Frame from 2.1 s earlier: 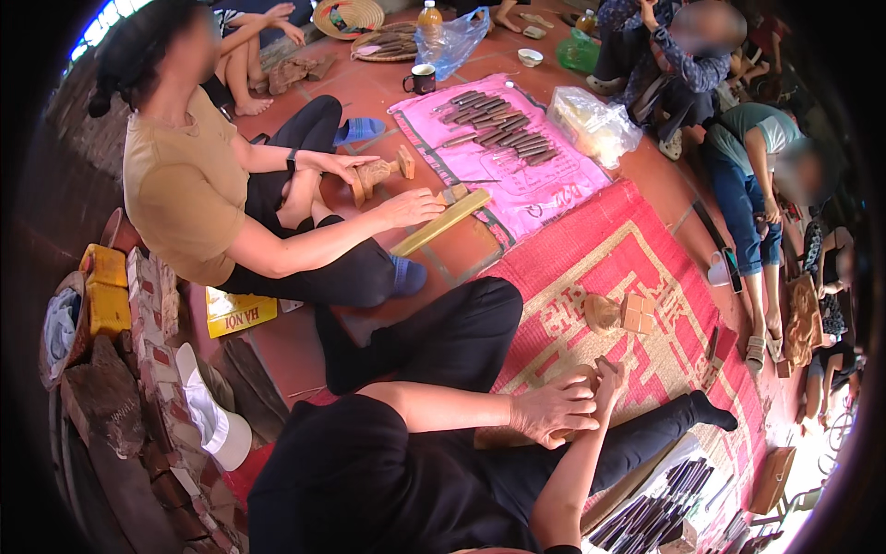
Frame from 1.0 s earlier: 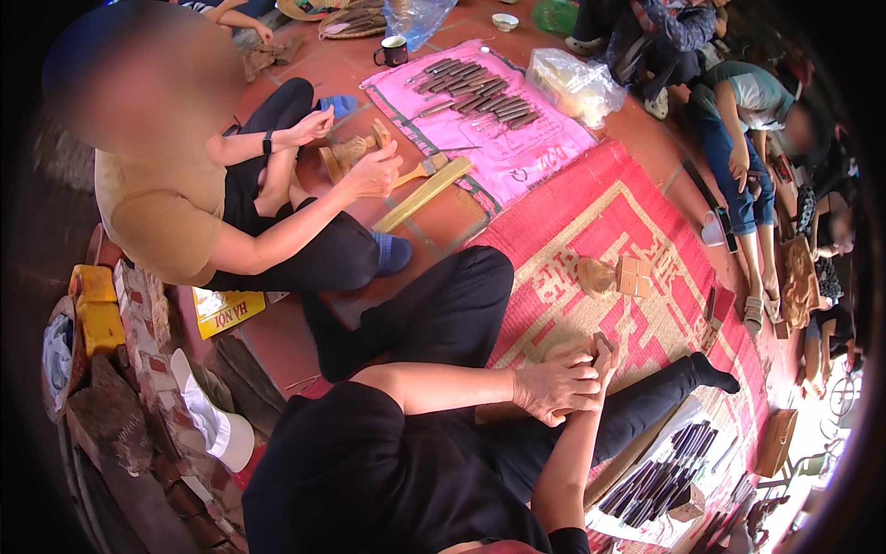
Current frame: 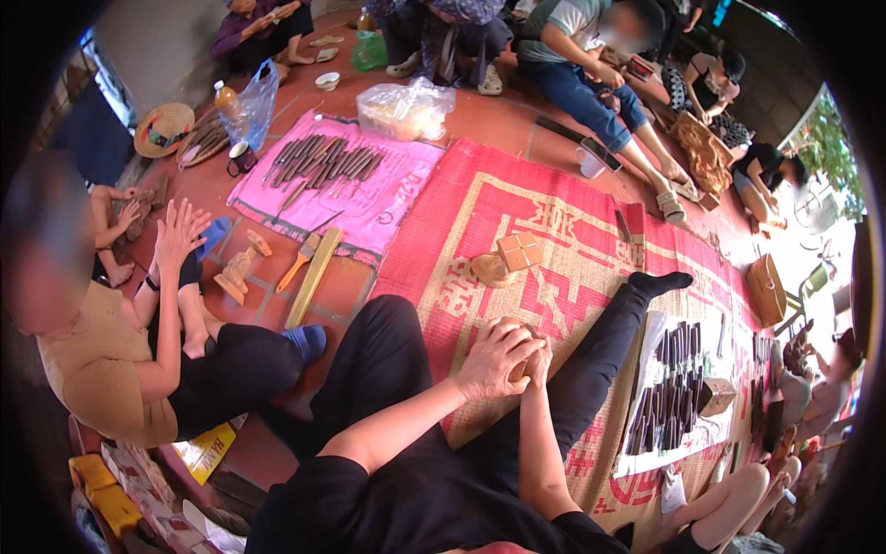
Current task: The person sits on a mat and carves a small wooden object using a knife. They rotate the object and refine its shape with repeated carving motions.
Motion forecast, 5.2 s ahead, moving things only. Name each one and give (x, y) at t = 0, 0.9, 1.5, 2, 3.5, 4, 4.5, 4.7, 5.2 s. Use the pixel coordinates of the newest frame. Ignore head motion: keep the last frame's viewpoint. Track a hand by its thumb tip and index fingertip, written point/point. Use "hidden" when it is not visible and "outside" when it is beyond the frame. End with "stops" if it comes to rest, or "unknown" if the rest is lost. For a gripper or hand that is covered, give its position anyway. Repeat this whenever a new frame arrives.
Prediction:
carved wooden figurine with square base: (518, 349) (500, 339) (500, 336) (504, 332) (510, 323) (505, 327) (512, 328) (512, 328) (507, 322)
left hand: (526, 381)/(542, 344) (501, 349)/(500, 312) (501, 348)/(497, 309) (509, 345)/(500, 305) (515, 336)/(500, 297) (514, 339)/(497, 298) (521, 339)/(506, 298) (525, 339)/(508, 297) (519, 335)/(501, 295)

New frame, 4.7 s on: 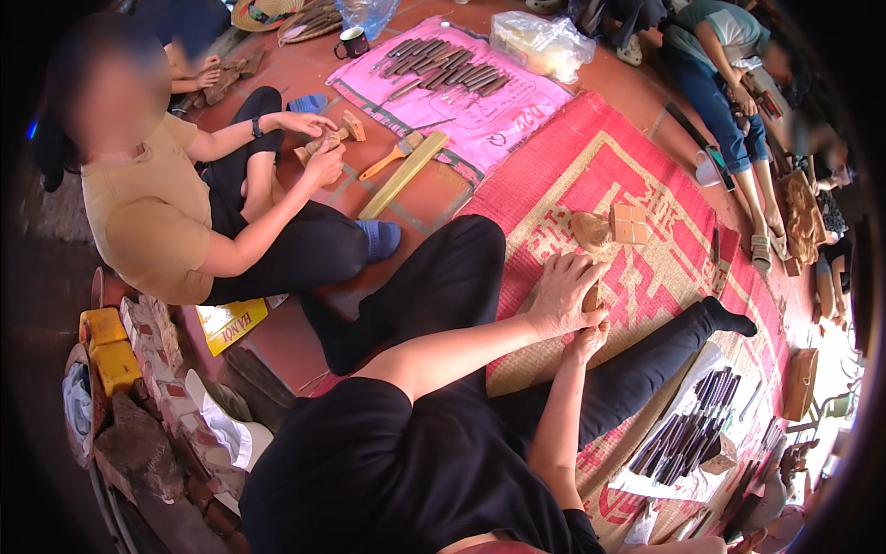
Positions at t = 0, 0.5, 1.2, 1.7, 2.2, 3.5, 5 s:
left hand: (604, 314)/(605, 264) (599, 307)/(599, 259) (596, 305)/(597, 259) (597, 306)/(600, 262) (599, 305)/(601, 261) (551, 317)/(557, 297) (503, 185)/(500, 169)
right hand: (600, 309)/(596, 313) (600, 303)/(599, 306) (604, 295)/(604, 302) (605, 293)/(606, 300) (603, 297)/(604, 300) (560, 331)/(559, 333) (544, 334)/(541, 329)

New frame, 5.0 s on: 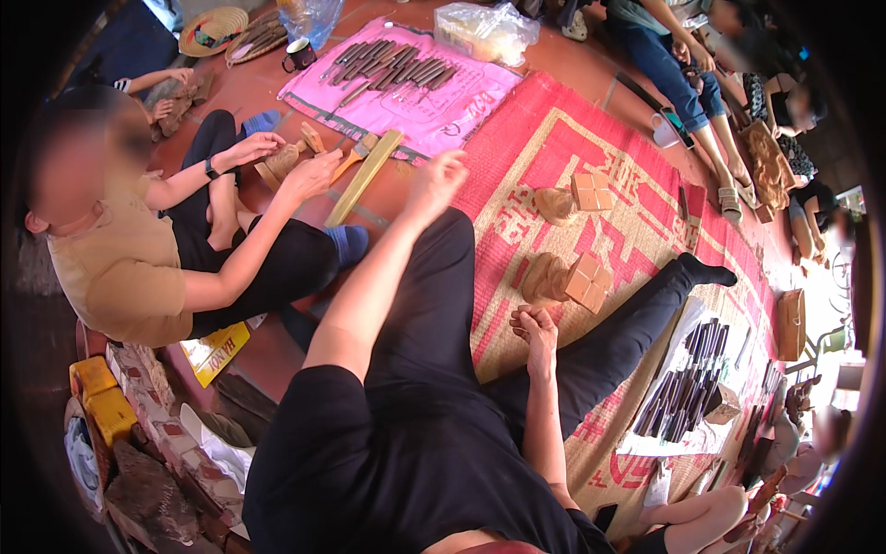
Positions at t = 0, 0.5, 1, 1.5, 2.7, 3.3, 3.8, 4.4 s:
carved wooden figurine with square base: (566, 281) (566, 281) (566, 281) (566, 281) (545, 256) (546, 261) (545, 266) (548, 270)
paintbrush with orange wooden handle: (352, 158) (354, 165) (397, 129) (630, 324) (617, 336) (611, 307) stops
left hand: (460, 173)/(455, 158) (341, 187)/(337, 179) (383, 153)/(379, 155) (597, 333)/(618, 308) (543, 228)/(536, 199) (538, 228)/(544, 205) (541, 233)/(552, 210) (541, 236)/(551, 215)
right hand: (524, 313)/(519, 309) (519, 315)/(515, 312) (524, 310)/(527, 300) (590, 284)/(603, 273) (592, 312)/(595, 314) (579, 284)/(579, 283) (575, 283)/(575, 283) (572, 282)/(575, 277)

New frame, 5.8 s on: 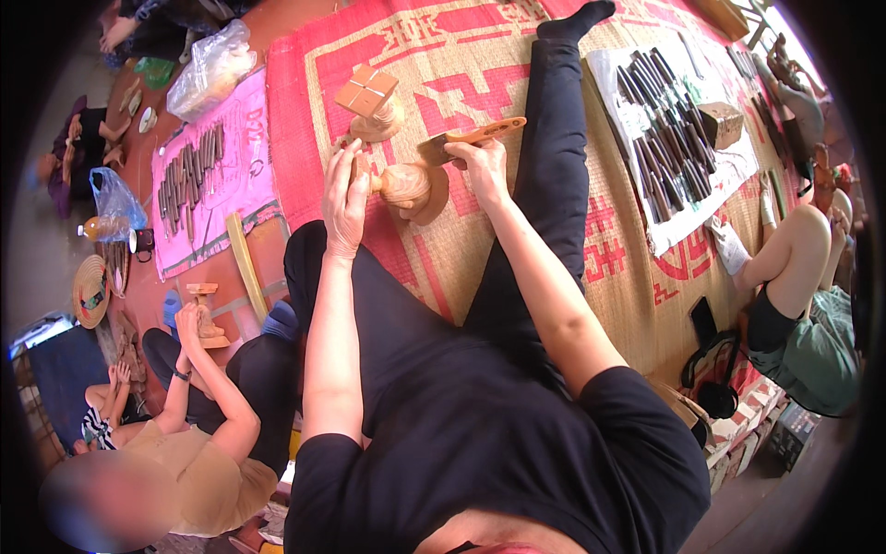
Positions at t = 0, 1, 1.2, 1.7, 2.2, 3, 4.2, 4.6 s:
paintbrush with orange wooden handle: (471, 137) (417, 144) (441, 126) (424, 135) (465, 144) (437, 142) (436, 137) (446, 157)
left hand: (361, 171)/(357, 143) (367, 168)/(364, 137) (364, 171)/(360, 141) (369, 166)/(367, 139) (370, 167)/(365, 139) (375, 169)/(368, 138) (384, 169)/(375, 139) (363, 167)/(360, 138)
right hand: (445, 146)/(443, 140) (410, 159)/(411, 151) (418, 146)/(418, 138) (401, 155)/(399, 143) (435, 153)/(434, 148) (424, 148)/(421, 147) (410, 146)/(415, 147) (426, 165)/(426, 165)

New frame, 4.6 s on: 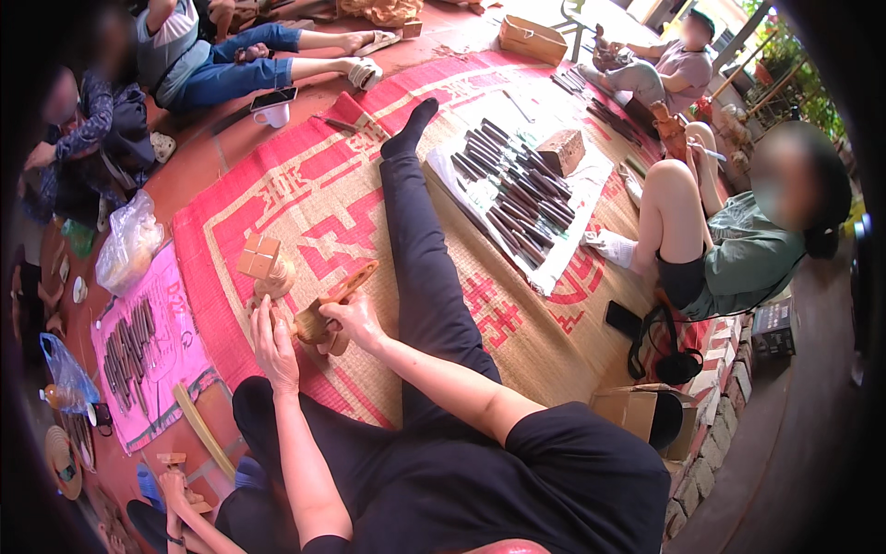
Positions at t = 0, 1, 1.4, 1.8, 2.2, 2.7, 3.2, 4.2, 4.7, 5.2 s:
paintbrush with orange wooden handle: (336, 295) (362, 307) (359, 265) (363, 329) (363, 320) (343, 380) (351, 371) (360, 334) (350, 375) (352, 365)
left hand: (274, 323)/(265, 299) (279, 312)/(268, 290) (279, 315)/(270, 292) (285, 314)/(273, 291) stops
right hand: (323, 307)/(323, 307) (356, 322)/(354, 315) (347, 281)/(345, 273) (352, 347)/(355, 337) (353, 324)/(364, 323) (346, 379)/(341, 375) (349, 364)/(344, 358) (357, 334)/(359, 331) (353, 369)/(345, 365) (353, 361)/(348, 356)

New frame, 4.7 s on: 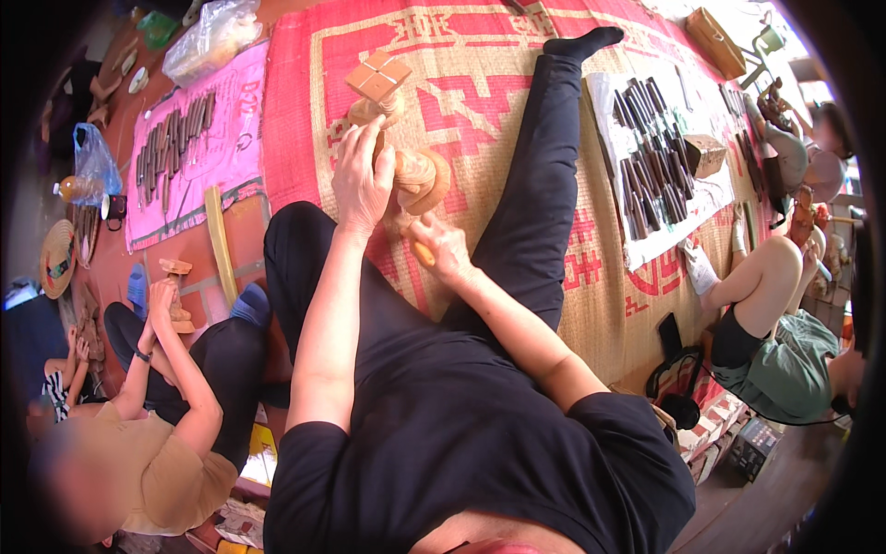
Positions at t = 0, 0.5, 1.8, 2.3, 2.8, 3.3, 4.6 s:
carved wooden figurine with square base: (414, 173) (413, 172) (415, 174) (433, 195) (428, 193) (412, 180) (422, 181)
paintbrush with orange wooden handle: (415, 242) (423, 233) (483, 173) (465, 168) (455, 167) (453, 166) (458, 175)
left hand: (388, 146)/(382, 118) (388, 146)/(380, 118) (394, 160)/(387, 123) (423, 197)/(429, 146) (431, 194)/(423, 150) (404, 195)/(411, 134) (410, 184)/(419, 128)
right hand: (421, 238)/(416, 229) (427, 229)/(425, 222) (463, 177)/(462, 178) (452, 174)/(454, 171) (442, 178)/(448, 175) (441, 173)/(443, 167) (440, 179)/(440, 184)

